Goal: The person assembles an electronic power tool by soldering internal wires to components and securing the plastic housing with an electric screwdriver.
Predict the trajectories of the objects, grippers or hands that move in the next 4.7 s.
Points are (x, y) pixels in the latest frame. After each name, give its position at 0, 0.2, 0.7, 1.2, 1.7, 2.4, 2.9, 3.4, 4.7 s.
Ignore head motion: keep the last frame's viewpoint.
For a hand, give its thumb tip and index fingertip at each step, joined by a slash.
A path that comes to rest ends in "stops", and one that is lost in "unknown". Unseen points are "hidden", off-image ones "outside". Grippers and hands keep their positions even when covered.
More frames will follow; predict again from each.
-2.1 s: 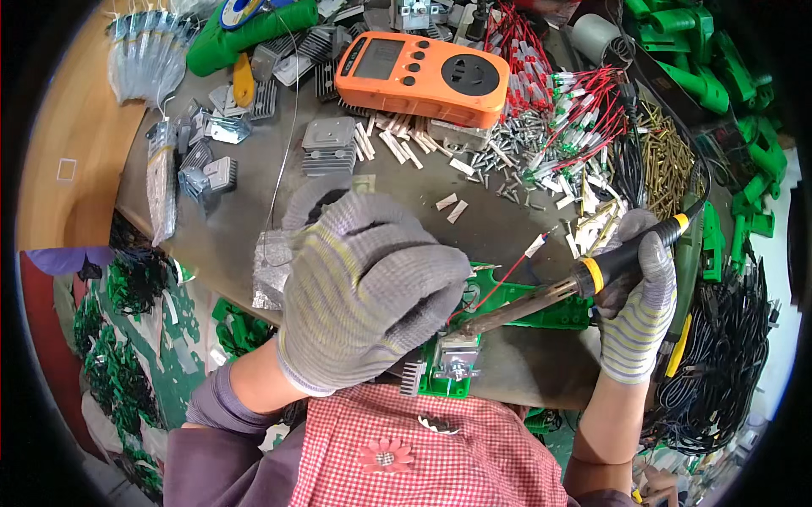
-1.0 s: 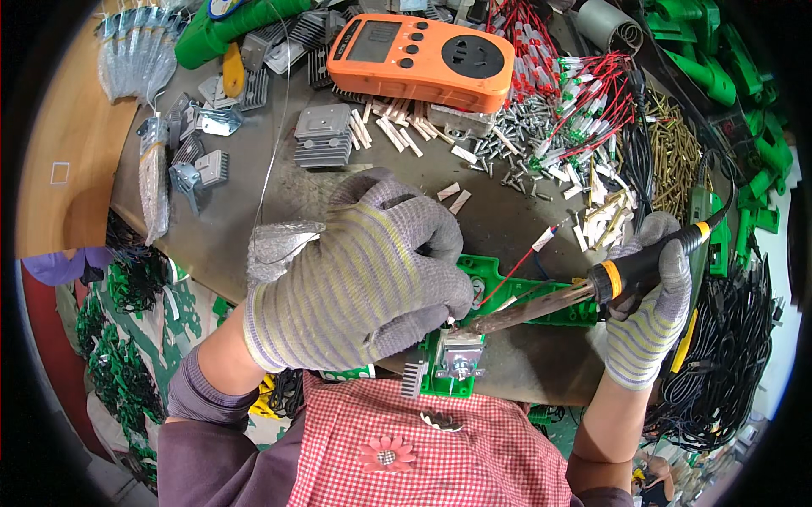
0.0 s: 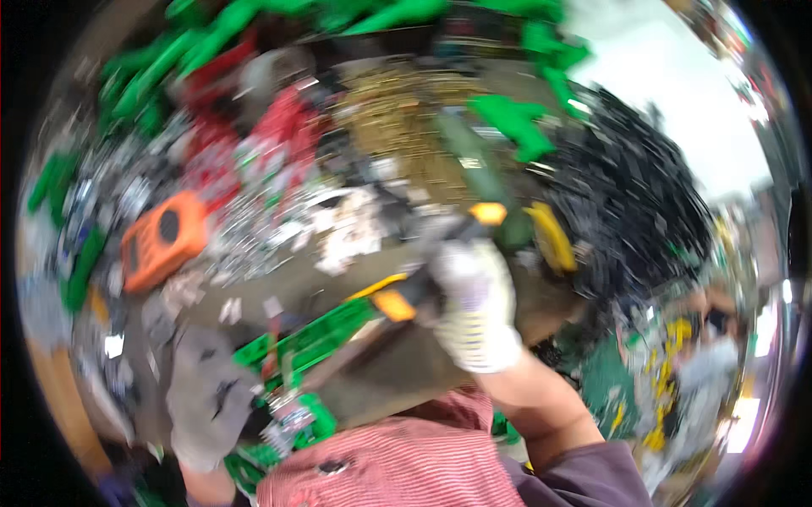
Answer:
black and yellow soldering iron: (395, 304) (369, 315) (343, 254) (336, 248) (323, 250) (328, 241) (366, 277) (473, 260) (461, 313)
thin silver solder wire: hidden hidden hidden hidden hidden hidden hidden (137, 382) (133, 356)
left hand: (246, 389)/(242, 386) (216, 394)/(213, 369) (214, 387)/(214, 361) (203, 363)/(209, 347) (205, 364)/(208, 347) (209, 372)/(213, 353) (220, 376)/(223, 369) (265, 393)/(261, 390) (189, 394)/(177, 381)
right hand: (431, 253)/(421, 249) (403, 251)/(383, 238) (380, 191)/(372, 191) (373, 183)/(366, 188) (360, 184)/(355, 183) (363, 182)/(357, 182) (401, 218)/(384, 211) (511, 207)/(484, 213) (510, 278)/(479, 264)

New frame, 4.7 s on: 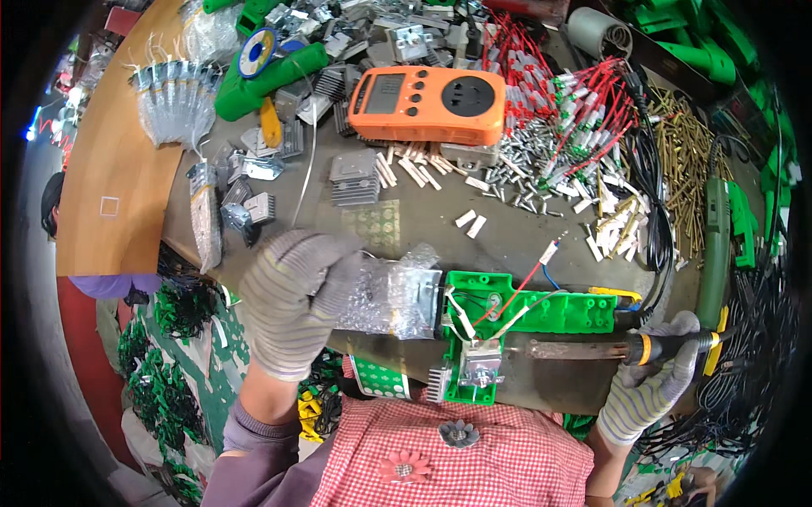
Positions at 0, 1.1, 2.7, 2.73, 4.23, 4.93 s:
black and yellow soldering iron: (644, 349) (624, 329) (624, 336) (623, 337) (673, 355) (639, 62)
red wire with indicator light: (529, 275) (529, 275) (530, 292) (530, 291) hidden hidden
thin silver solder wire: (304, 190) (335, 214) (337, 220) stops
left hand: (350, 266)/(350, 246) (448, 350)/(465, 321) (488, 325)/(533, 242) (488, 325)/(533, 243) (484, 329)/(531, 263) (492, 329)/(540, 266)
right hand: (698, 346)/(679, 318) (685, 312)/(658, 304) (687, 322)/(660, 309) (687, 322)/(660, 308) (731, 339)/(711, 322) (683, 134)/(676, 83)

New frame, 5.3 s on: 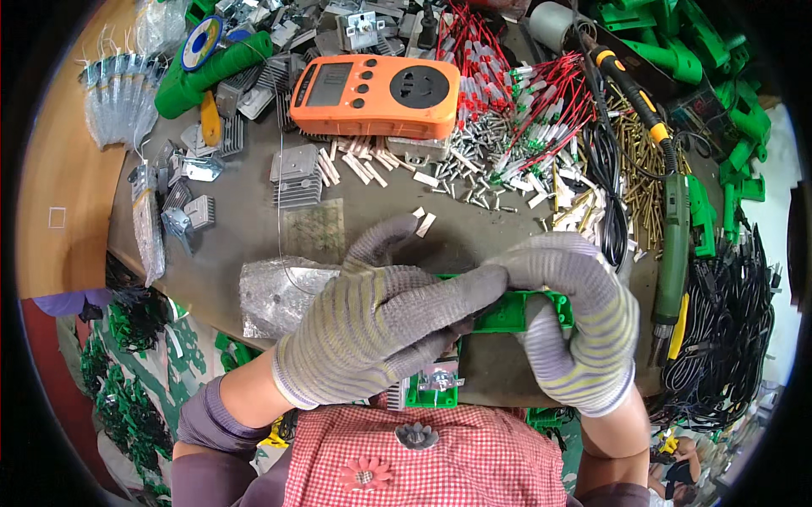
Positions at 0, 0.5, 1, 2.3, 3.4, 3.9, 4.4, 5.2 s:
green tool housing with bubble-wrapped metal plate: (480, 314) (480, 314) (480, 314) (437, 305) (446, 306) stops
metal thermostat switch: (438, 378) (438, 378) (438, 378) (447, 364) (432, 361) stops
left hand: (439, 341)/(492, 281) (443, 340)/(489, 282) (446, 340)/(496, 280) (446, 382)/(396, 395) (408, 335)/(416, 317) (401, 334)/(412, 306) (428, 330)/(420, 323) (427, 341)/(434, 316)
right hand: (549, 294)/(527, 276) (483, 328)/(490, 306) (483, 331)/(490, 315) (467, 348)/(457, 338) (442, 400)/(422, 377) (439, 400)/(423, 381) (437, 400)/(423, 383) (438, 394)/(421, 376)

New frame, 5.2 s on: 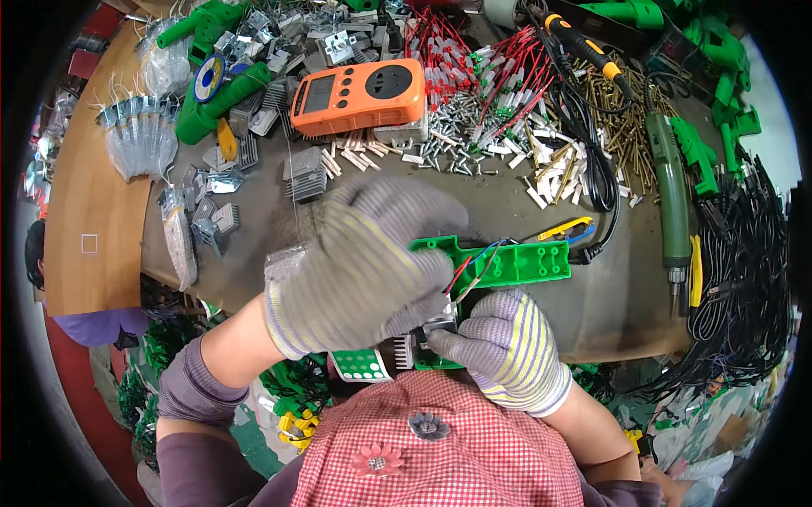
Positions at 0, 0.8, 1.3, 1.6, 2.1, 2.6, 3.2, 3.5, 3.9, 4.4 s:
green tool housing with bubble-wrapped metal plate: (444, 264) (452, 267) (452, 267) (459, 265) (452, 267) (422, 227) (377, 179) (379, 188) (421, 217) (434, 265)
black power cord with strain relief: (591, 251) (590, 252) (590, 238) (574, 260) (572, 253) hidden hidden hidden hidden (589, 261)
left hand: (429, 303)/(431, 277) (441, 251)/(450, 213) (467, 253)/(479, 233) (449, 296)/(467, 276) (440, 290)/(459, 268) (401, 248)/(417, 233) (340, 191)/(359, 180) (344, 199)/(363, 186) (395, 239)/(404, 212) (406, 283)/(436, 260)
right hand: (450, 360)/(431, 342) (601, 259)/(602, 234) (587, 251)/(601, 226) (577, 267)/(581, 250) (567, 270)/(566, 259) (540, 220)/(538, 231) (507, 189)/(503, 182) (507, 191)/(503, 182) (524, 198)/(522, 198) (560, 262)/(555, 253)

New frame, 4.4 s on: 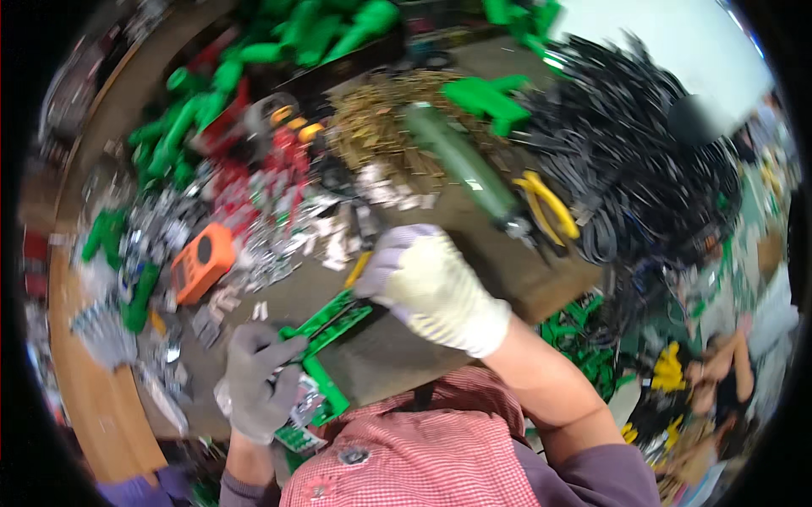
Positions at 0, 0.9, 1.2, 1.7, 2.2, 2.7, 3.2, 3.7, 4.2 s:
black power cord with strain relief: (359, 295) (332, 307) (335, 314) stops
metal thermostat switch: (307, 401) (307, 401) (338, 387) (331, 388) (329, 388) (329, 390) (329, 394) (328, 393) (312, 400)
left hand: (287, 368)/(293, 344) (315, 414)/(292, 397) (354, 415)/(319, 376) (343, 412)/(314, 379) (340, 407)/(307, 372) (343, 410)/(310, 379) (342, 408)/(313, 381) (343, 417)/(314, 383) (337, 433)/(302, 392)
right hand: (378, 297)/(367, 294) (326, 343)/(302, 334) (327, 352)/(302, 343) (323, 356)/(298, 342) (319, 354)/(300, 336) (328, 373)/(334, 357) (342, 377)/(333, 364) (341, 386)/(328, 372) (340, 405)/(304, 385)

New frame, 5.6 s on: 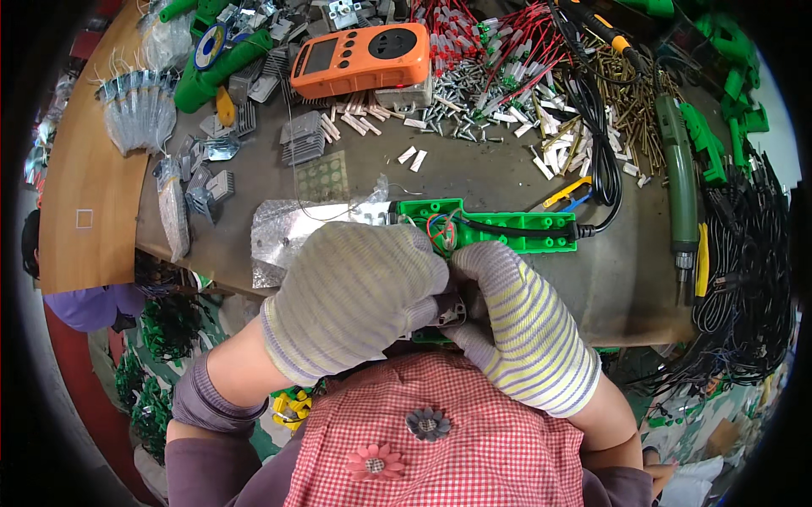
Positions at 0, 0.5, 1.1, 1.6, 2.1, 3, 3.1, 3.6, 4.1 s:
green tool housing with bubble-wrapped metal plate: (434, 227) (437, 229) (441, 235) (432, 240) (425, 248) (441, 245) (433, 238) (414, 246) (439, 239)
left hand: (427, 308)/(423, 289) (418, 350)/(415, 298) (435, 346)/(429, 291) (431, 332)/(437, 288) (427, 333)/(437, 290) (427, 335)/(436, 295) (428, 330)/(435, 297) (422, 361)/(419, 315) (427, 348)/(424, 299)
right hand: (451, 324)/(452, 261) (453, 323)/(441, 293) (466, 332)/(455, 270) (427, 239)/(425, 208) (433, 242)/(437, 233) (476, 244)/(462, 224) (455, 253)/(441, 237) (422, 251)/(417, 224) (722, 138)/(719, 127)

